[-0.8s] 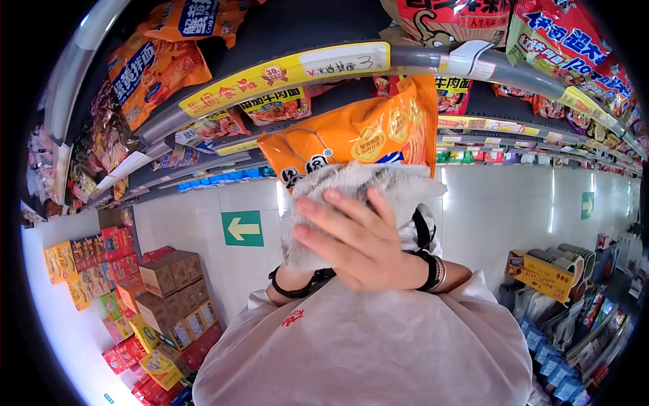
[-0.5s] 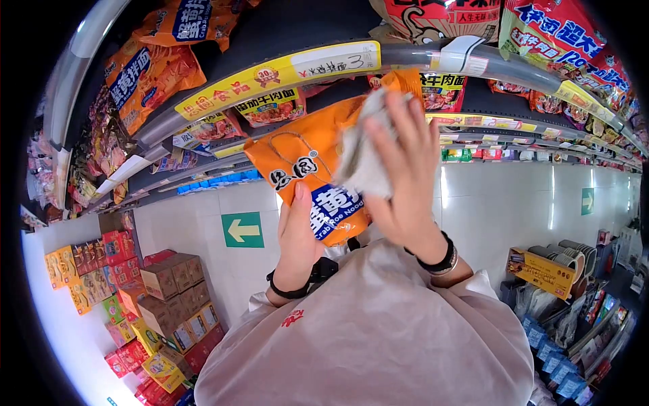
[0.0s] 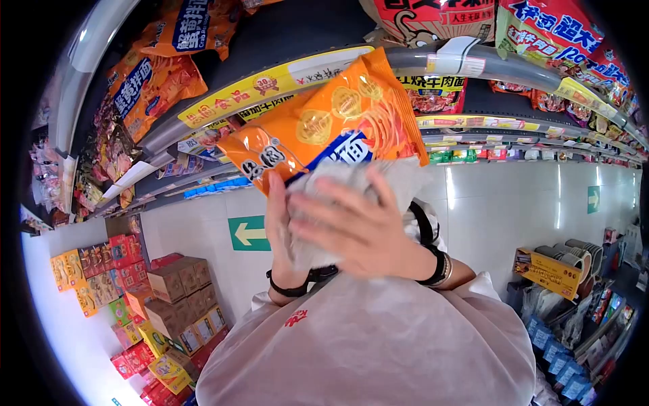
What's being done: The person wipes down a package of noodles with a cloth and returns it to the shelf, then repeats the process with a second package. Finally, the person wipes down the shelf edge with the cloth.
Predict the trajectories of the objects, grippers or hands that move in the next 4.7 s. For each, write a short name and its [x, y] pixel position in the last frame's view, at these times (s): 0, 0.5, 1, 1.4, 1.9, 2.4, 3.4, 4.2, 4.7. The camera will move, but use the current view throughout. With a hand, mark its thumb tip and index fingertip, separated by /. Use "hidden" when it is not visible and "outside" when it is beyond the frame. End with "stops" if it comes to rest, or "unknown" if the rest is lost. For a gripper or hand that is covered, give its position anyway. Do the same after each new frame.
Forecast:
orange crab roe noodle packet: [330, 137] [270, 151] [240, 165] [261, 190] [230, 177] [251, 204] [130, 113] [124, 55] [100, 88]
white-grey cleaning cloth: [355, 198] [376, 231] [377, 202] [338, 180] [249, 236] [290, 179] [309, 208] [291, 216] [293, 212]
left hand: [272, 174]/[299, 155] [207, 179]/[229, 149] [185, 188]/[205, 164] [225, 188]/[256, 180] [194, 183]/[215, 167] [224, 211]/[249, 197] [111, 143]/[117, 124] [95, 72]/[101, 52] [94, 83]/[116, 56]
right hand: [338, 230]/[314, 207] [384, 233]/[367, 221] [389, 203]/[379, 188] [338, 178]/[360, 149] [258, 243]/[238, 236] [294, 182]/[296, 161] [310, 193]/[319, 177] [293, 199]/[301, 185] [292, 198]/[300, 182]

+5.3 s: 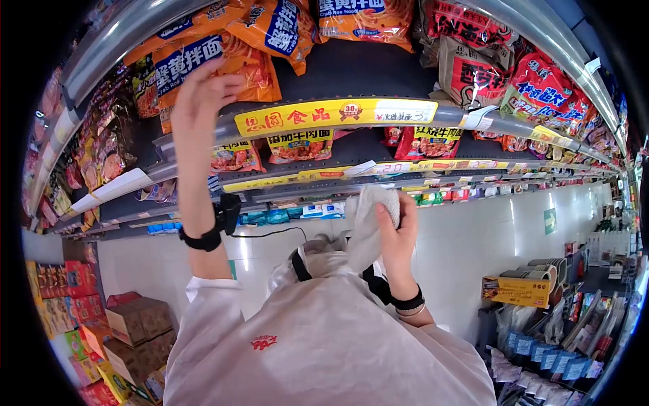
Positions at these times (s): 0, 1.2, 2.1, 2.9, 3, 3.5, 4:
white-grey cleaning cloth: [370, 218] [343, 194] [339, 194] [296, 144] [302, 147] [334, 156] [330, 163]
left hand: [217, 79]/[225, 63] [333, 204]/[323, 196] [238, 141]/[224, 125] [239, 142]/[227, 130] [240, 142]/[227, 131] [241, 142]/[230, 132] [245, 140]/[232, 129]
right hand: [381, 203]/[389, 193] [350, 191]/[342, 169] [353, 180]/[356, 164] [281, 131]/[274, 116] [279, 131]/[276, 117] [271, 143]/[282, 129] [278, 149]/[284, 138]

